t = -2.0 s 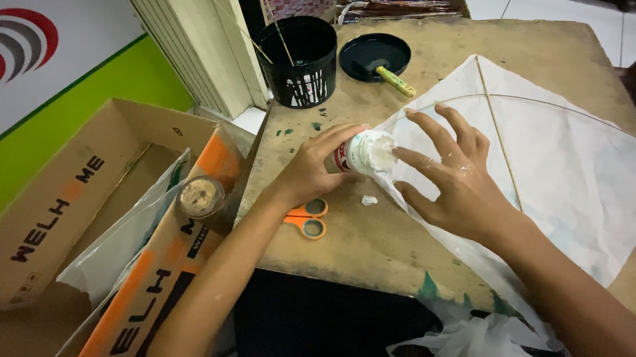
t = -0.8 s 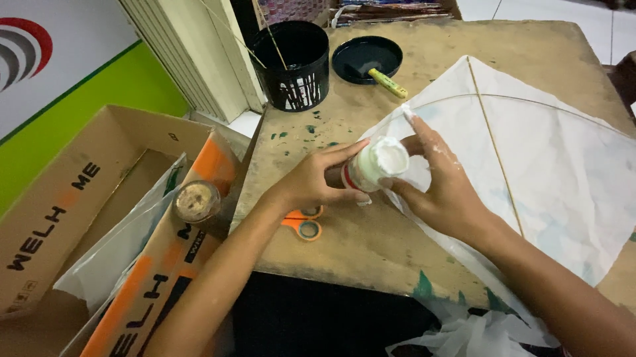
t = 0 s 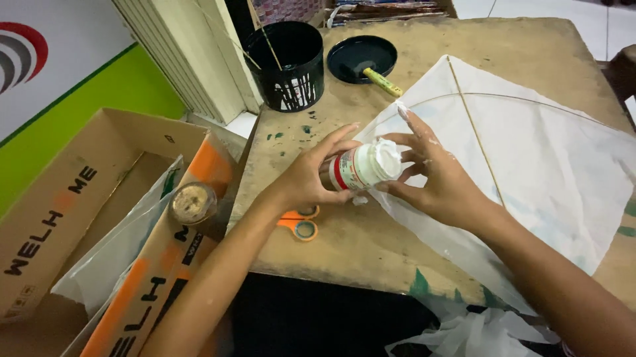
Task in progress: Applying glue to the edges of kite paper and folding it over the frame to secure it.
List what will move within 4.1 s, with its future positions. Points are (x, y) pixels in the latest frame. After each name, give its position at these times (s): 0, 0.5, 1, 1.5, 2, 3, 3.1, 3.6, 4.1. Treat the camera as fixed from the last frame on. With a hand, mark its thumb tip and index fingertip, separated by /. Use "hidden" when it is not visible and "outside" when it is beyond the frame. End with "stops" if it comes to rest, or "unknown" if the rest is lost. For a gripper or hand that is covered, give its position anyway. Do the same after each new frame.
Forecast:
white glue jar with red label: (364, 167) (368, 162) (346, 145) (348, 152) (346, 152) (311, 157) (309, 156) (328, 179) (328, 179)
white paper kite with bamboo frame: (499, 163) (499, 163) (499, 163) (499, 163) (499, 163) (499, 163) (499, 163) (499, 163) (511, 167)
left hand: (354, 199)/(356, 125) (368, 187)/(364, 139) (341, 166)/(345, 121) (343, 173)/(348, 122) (349, 173)/(346, 121) (329, 174)/(299, 87) (328, 168)/(291, 83) (334, 152)/(338, 164) (406, 162)/(385, 169)
right hand: (383, 190)/(402, 109) (378, 189)/(411, 113) (387, 187)/(380, 149) (390, 188)/(378, 158) (391, 185)/(379, 166) (395, 181)/(382, 135) (396, 180)/(384, 133) (437, 203)/(407, 169) (443, 217)/(440, 173)

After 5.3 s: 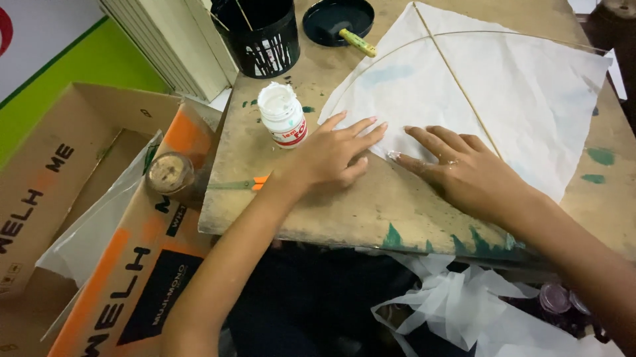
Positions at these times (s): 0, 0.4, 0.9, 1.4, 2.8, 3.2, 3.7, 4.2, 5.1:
left hand: (367, 158)/(385, 128) (365, 157)/(380, 126) (362, 161)/(380, 125) (366, 167)/(385, 124) (373, 159)/(378, 147) (379, 146)/(381, 124) (365, 113)/(354, 121) (246, 102)/(242, 121) (295, 134)/(272, 92)
right hand: (434, 173)/(397, 156) (445, 192)/(414, 167) (395, 199)/(384, 154) (422, 206)/(405, 162) (500, 221)/(474, 182) (477, 219)/(459, 164) (430, 176)/(422, 117) (313, 143)/(296, 101) (344, 144)/(326, 103)

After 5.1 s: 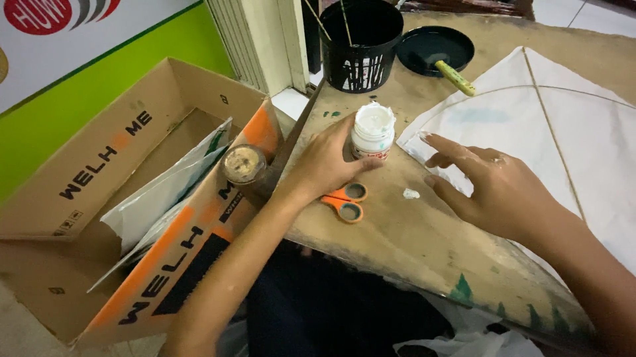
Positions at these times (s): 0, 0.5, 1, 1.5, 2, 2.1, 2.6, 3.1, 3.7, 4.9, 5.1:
white glue jar with red label: (373, 134) (409, 164) (411, 172) (414, 175) (409, 168) (408, 163) (383, 148) stops
white paper kite with bamboo frame: (561, 155) (561, 155) (561, 155) (561, 155) (561, 155) (561, 155) (561, 155) (565, 161) (542, 156) (538, 161) (537, 160)
left hand: (385, 161)/(367, 112) (386, 174)/(419, 143) (389, 169)/(417, 150) (398, 179)/(421, 153) (374, 172)/(413, 145) (398, 187)/(407, 135) (384, 144)/(369, 92) (544, 225)/(512, 224) (528, 233)/(544, 214) (527, 239)/(534, 208) (526, 239)/(533, 207)
right hand: (433, 182)/(426, 138) (450, 213)/(437, 179) (429, 226)/(421, 187) (434, 231)/(425, 191) (440, 228)/(431, 188) (447, 215)/(436, 177) (520, 187)/(483, 153) (580, 308)/(559, 256) (574, 337)/(556, 270) outside/(613, 323) outside/(578, 281)

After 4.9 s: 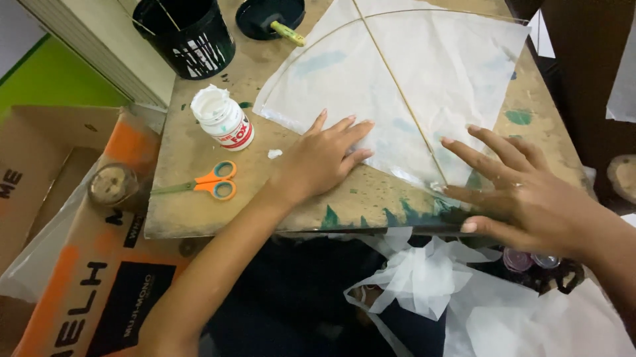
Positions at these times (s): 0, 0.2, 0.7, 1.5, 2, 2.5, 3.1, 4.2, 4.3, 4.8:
left hand: (370, 153)/(372, 125) (371, 154)/(372, 125) (368, 150)/(367, 125) (374, 155)/(369, 126) (374, 153)/(370, 126) (371, 151)/(369, 125) (365, 141)/(373, 116) (398, 172)/(411, 160) (403, 174)/(409, 160) (403, 163)/(411, 157)
right hand: (465, 228)/(447, 194) (433, 224)/(409, 172) (449, 232)/(426, 189) (447, 232)/(425, 186) (453, 233)/(434, 177) (458, 237)/(442, 194) (433, 205)/(423, 156) (469, 182)/(469, 137) (462, 186)/(466, 137) (459, 185)/(469, 128)

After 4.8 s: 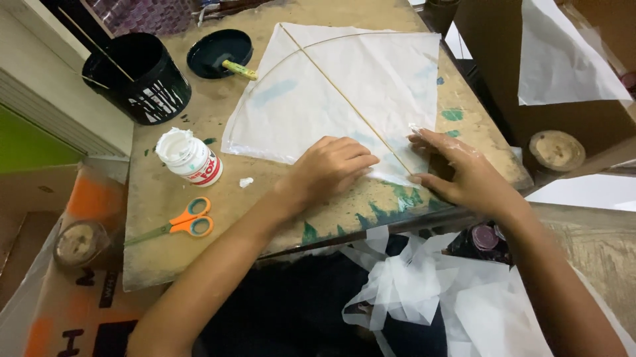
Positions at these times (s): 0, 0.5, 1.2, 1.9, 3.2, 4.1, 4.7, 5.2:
left hand: (367, 170)/(372, 164) (368, 177)/(373, 163) (367, 166)/(376, 160) (364, 170)/(376, 163) (363, 162)/(372, 160) (354, 156)/(367, 153) stops
right hand: (417, 181)/(415, 131) (416, 182)/(414, 131) (412, 195)/(411, 138) (415, 182)/(411, 139) (412, 178)/(410, 136) (416, 182)/(411, 138) (424, 183)/(417, 142) (421, 185)/(412, 139)

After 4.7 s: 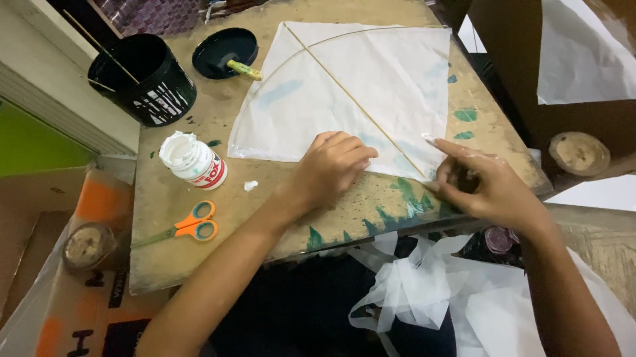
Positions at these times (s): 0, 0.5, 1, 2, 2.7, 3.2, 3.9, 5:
white paper kite with bamboo frame: (351, 97) (352, 98) (350, 99) (344, 98) (342, 99) (336, 98) (341, 93) (342, 91)
left hand: (364, 160)/(373, 159) (363, 160)/(377, 158) (363, 162)/(376, 157) (355, 158)/(368, 152) (346, 155)/(363, 142) (273, 159)/(277, 134) (270, 180)/(284, 159) (278, 182)/(272, 175)
right hand: (436, 188)/(428, 145) (432, 191)/(424, 142) (441, 183)/(436, 128) (431, 172)/(445, 115) (434, 152)/(441, 102) (346, 170)/(330, 119) (355, 159)/(336, 121) (336, 164)/(312, 127)

